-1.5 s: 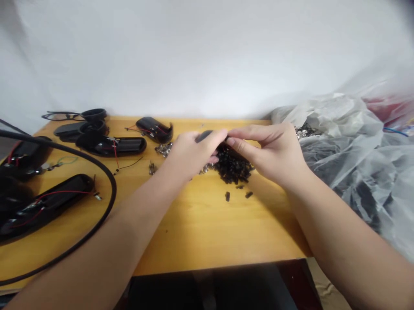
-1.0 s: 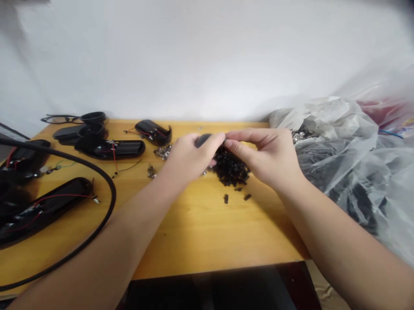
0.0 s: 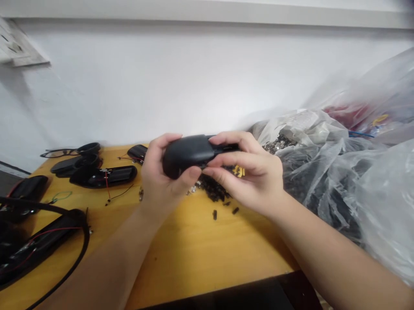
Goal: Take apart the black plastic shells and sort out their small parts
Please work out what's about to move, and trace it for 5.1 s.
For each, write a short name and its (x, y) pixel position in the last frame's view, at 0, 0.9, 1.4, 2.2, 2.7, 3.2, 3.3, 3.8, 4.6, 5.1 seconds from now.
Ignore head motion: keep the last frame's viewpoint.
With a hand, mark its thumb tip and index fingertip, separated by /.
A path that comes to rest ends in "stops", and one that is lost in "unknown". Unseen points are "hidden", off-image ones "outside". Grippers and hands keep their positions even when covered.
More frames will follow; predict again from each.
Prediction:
black plastic shell with red wires: (199, 153) (198, 153) (197, 153) (197, 154) (199, 152) (198, 153) (199, 153) (199, 155) (206, 160) (207, 164)
left hand: (203, 171)/(182, 141) (206, 172)/(180, 140) (206, 169)/(182, 140) (201, 168)/(184, 143) (209, 178)/(180, 139) (204, 170)/(183, 139) (204, 169)/(183, 139) (206, 163)/(189, 141) (206, 150)/(205, 165) (205, 154)/(206, 175)
right hand: (210, 169)/(210, 172) (207, 168)/(213, 172) (209, 166)/(212, 170) (208, 168)/(212, 169) (213, 171)/(216, 180) (211, 170)/(214, 175) (210, 170)/(213, 174) (205, 165)/(213, 166) (209, 156)/(216, 158) (203, 161)/(219, 169)

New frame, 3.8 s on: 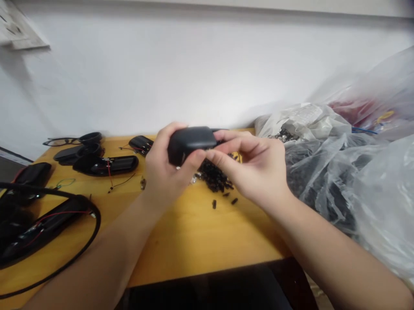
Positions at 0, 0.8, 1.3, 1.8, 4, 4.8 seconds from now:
black plastic shell with red wires: (199, 142) (206, 149) (208, 153) (209, 157) (196, 165) (193, 154)
left hand: (207, 150)/(190, 129) (206, 139)/(205, 155) (205, 144)/(206, 165) (209, 150)/(206, 171) unknown
right hand: (205, 153)/(213, 154) (209, 145)/(217, 147) (203, 149)/(219, 159) (207, 157)/(219, 161) (216, 154)/(210, 159) (217, 164)/(208, 140)

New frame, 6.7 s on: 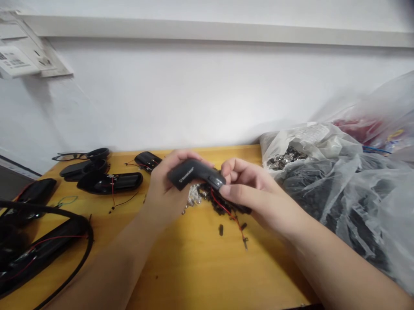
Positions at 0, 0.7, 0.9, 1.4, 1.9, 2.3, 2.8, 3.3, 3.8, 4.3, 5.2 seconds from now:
black plastic shell with red wires: (206, 177) (215, 200) (217, 195) (212, 203) (210, 208) (214, 205) (214, 206) (207, 201) (200, 213) (197, 209) (206, 199)
left hand: (204, 175)/(201, 163) (201, 174)/(203, 174) (202, 176)/(203, 171) (206, 184)/(208, 180) (208, 187)/(207, 179) (211, 187)/(214, 180) (214, 186)/(215, 178) (208, 178)/(208, 176) (203, 178)/(202, 176) (200, 178)/(200, 172) (203, 177)/(202, 174)
right hand: (215, 196)/(228, 180) (216, 174)/(219, 183) (215, 174)/(215, 190) (220, 180)/(218, 208) (220, 181)/(220, 207) (216, 179)/(224, 192) (220, 187)/(227, 192) (213, 192)/(214, 180) (214, 234)/(213, 185) (217, 202)/(209, 187) (222, 177)/(202, 184)

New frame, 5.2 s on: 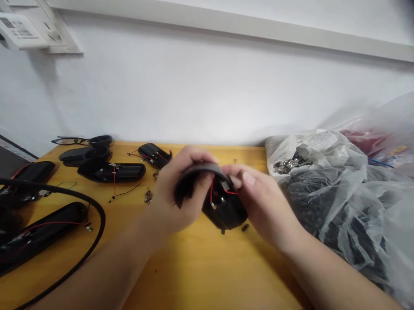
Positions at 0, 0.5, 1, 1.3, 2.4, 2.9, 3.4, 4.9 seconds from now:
black plastic shell with red wires: (217, 195) (221, 210) (219, 208) (218, 194) (218, 195) (215, 202) (217, 200) (216, 197)
left hand: (215, 173)/(214, 169) (222, 180)/(226, 178) (222, 177)/(224, 176) (223, 173)/(219, 163) (221, 172)/(211, 177) (229, 185)/(216, 190) (222, 172)/(219, 187) (216, 171)/(208, 186)
right hand: (236, 173)/(211, 179) (232, 175)/(205, 216) (235, 171)/(206, 222) (234, 173)/(206, 207) (236, 167)/(206, 217) (234, 181)/(201, 210) (239, 168)/(201, 214) (228, 168)/(199, 203)

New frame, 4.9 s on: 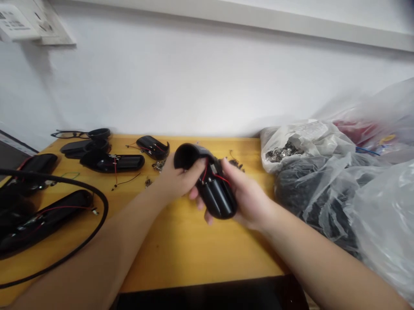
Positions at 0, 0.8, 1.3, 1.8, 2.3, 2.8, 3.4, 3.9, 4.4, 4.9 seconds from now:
black plastic shell with red wires: (210, 181) (206, 169) (205, 156) (175, 165) (164, 183) (152, 189) (156, 190) (183, 184) (184, 181) (180, 173)
left hand: (210, 158)/(203, 172) (203, 142)/(208, 145) (171, 131)/(194, 136) (183, 158)/(185, 160) (165, 183)/(190, 181) (153, 187)/(169, 197) (160, 189)/(176, 195) (194, 184)/(203, 182) (194, 179)/(199, 180) (188, 168)/(197, 167)
right hand: (219, 153)/(193, 186) (198, 183)/(214, 152) (225, 145)/(230, 163) (200, 163)/(205, 178) (202, 192)/(203, 199) (198, 183)/(199, 193) (201, 181)/(200, 190) (213, 170)/(212, 178) (208, 168)/(206, 178) (202, 162)/(196, 162)

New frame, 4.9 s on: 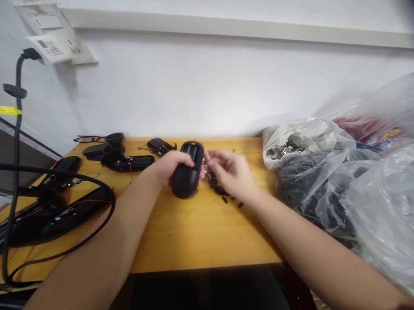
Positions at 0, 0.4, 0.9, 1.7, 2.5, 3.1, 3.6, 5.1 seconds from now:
black plastic shell with red wires: (188, 170) (186, 166) (166, 185) (205, 180) (209, 185) (209, 189) (208, 188) (218, 202)
small metal battery contact: hidden hidden hidden (223, 147) (211, 159) (214, 163) (213, 163) hidden
left hand: (194, 165)/(202, 164) (193, 163)/(203, 158) (167, 182)/(191, 188) (212, 175)/(218, 173) (219, 182)/(227, 172) (218, 186)/(225, 170) (219, 185)/(227, 174) (212, 171)/(205, 183)
right hand: (207, 159)/(201, 160) (211, 163)/(207, 157) (205, 191)/(201, 195) (223, 149)/(222, 144) (217, 161)/(211, 161) (219, 163)/(217, 166) (215, 165)/(218, 164) (223, 174)/(225, 174)

